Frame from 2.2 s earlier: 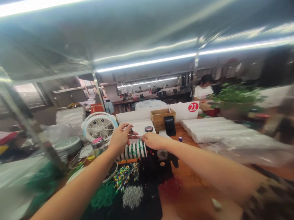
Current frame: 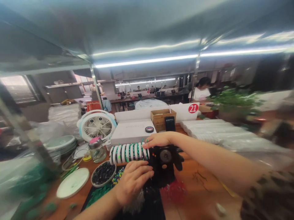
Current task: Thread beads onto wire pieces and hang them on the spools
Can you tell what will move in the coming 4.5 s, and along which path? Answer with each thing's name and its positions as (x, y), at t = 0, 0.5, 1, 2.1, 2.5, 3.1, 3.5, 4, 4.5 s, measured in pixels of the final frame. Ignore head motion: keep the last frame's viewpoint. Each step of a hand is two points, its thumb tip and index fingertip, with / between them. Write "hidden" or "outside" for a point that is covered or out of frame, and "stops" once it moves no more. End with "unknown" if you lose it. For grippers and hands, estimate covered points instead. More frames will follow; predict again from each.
stack of white spools: (131, 152) (131, 150) (137, 156) stops
left hand: (147, 180)/(155, 174) (144, 155)/(150, 154) (148, 138)/(148, 142) (149, 140)/(149, 143) (149, 140)/(149, 142) (149, 146)/(150, 147) (149, 148)/(151, 148) (145, 149)/(149, 143) (146, 146)/(145, 147)
right hand: (142, 148)/(146, 149) (146, 132)/(149, 140) (146, 193)/(144, 199) (132, 192)/(130, 192) (124, 199)/(125, 200) (152, 141)/(152, 144) (151, 140)/(150, 142) (153, 149)/(154, 153) (153, 150)/(154, 153)

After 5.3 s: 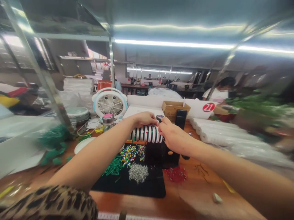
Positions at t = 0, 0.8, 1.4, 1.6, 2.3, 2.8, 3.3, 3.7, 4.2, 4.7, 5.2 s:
right hand: (167, 133)/(161, 135) (162, 133)/(160, 137) (161, 129)/(162, 126) (159, 126)/(160, 122) (160, 120)/(157, 123) (160, 133)/(159, 131) (136, 159)/(135, 163) (139, 159)/(136, 159) (151, 145)/(150, 148) (160, 122)/(163, 124) (160, 128)/(162, 131)

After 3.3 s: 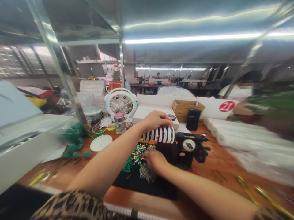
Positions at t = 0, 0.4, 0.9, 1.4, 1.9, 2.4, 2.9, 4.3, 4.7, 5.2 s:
stack of white spools: (159, 134) (159, 134) (158, 132) (159, 132) (159, 132) (157, 132) (157, 133) (158, 129) (158, 129) (155, 129)
left hand: (173, 123)/(172, 124) (173, 123)/(172, 124) (172, 125)/(173, 125) (170, 126)/(173, 126) (168, 126)/(170, 122) (167, 120)/(169, 119) (167, 121)/(169, 119) (157, 138)/(165, 136) (159, 133)/(163, 133) (156, 146)/(165, 146)
right hand: (146, 157)/(146, 160) (149, 157)/(146, 157) (163, 144)/(161, 147) (172, 120)/(175, 123) (172, 126)/(174, 130) (171, 129)/(169, 132) (170, 129)/(167, 133) (168, 135)/(165, 124) (168, 135)/(166, 125) (167, 131)/(165, 126)

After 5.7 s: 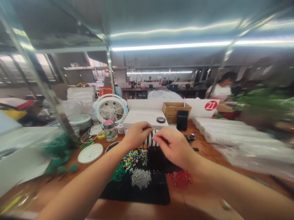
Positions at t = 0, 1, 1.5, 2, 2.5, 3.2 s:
right hand: (155, 139)/(153, 141) (137, 169)/(132, 171) (152, 135)/(150, 139) (154, 128)/(153, 131) (153, 132)/(152, 136) (152, 134)/(152, 136)

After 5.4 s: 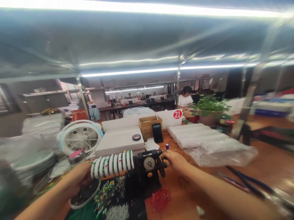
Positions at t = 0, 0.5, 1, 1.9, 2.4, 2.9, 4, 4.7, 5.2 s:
stack of white spools: (115, 164) (114, 166) (114, 165) (118, 168) (119, 172) (116, 166) stops
single white spool: hidden (94, 172) (95, 171) (98, 174) (103, 174) hidden (89, 196) (177, 164) (177, 165)
black winder crank handle: (163, 159) (162, 158) (163, 157) (172, 182) (172, 170) (167, 158) stops
right hand: (168, 159)/(162, 158) (168, 158)/(159, 154) (169, 157)/(160, 154) (175, 179)/(171, 182) (173, 165)/(167, 162) unknown

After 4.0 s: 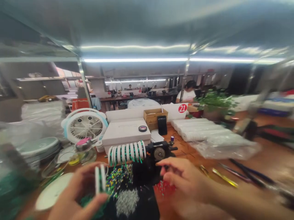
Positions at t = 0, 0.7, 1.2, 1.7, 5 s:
stack of white spools: (127, 153) (127, 153) (126, 155) (117, 156) (217, 146)
single white spool: (100, 180) (180, 154) stops
small purple stamp: (172, 140) (172, 140) (172, 140) (172, 140) (175, 134)
right hand: (163, 175)/(157, 166) (184, 146)/(183, 148) (144, 163)/(137, 140) (136, 169)/(129, 141) (169, 134)/(170, 132)

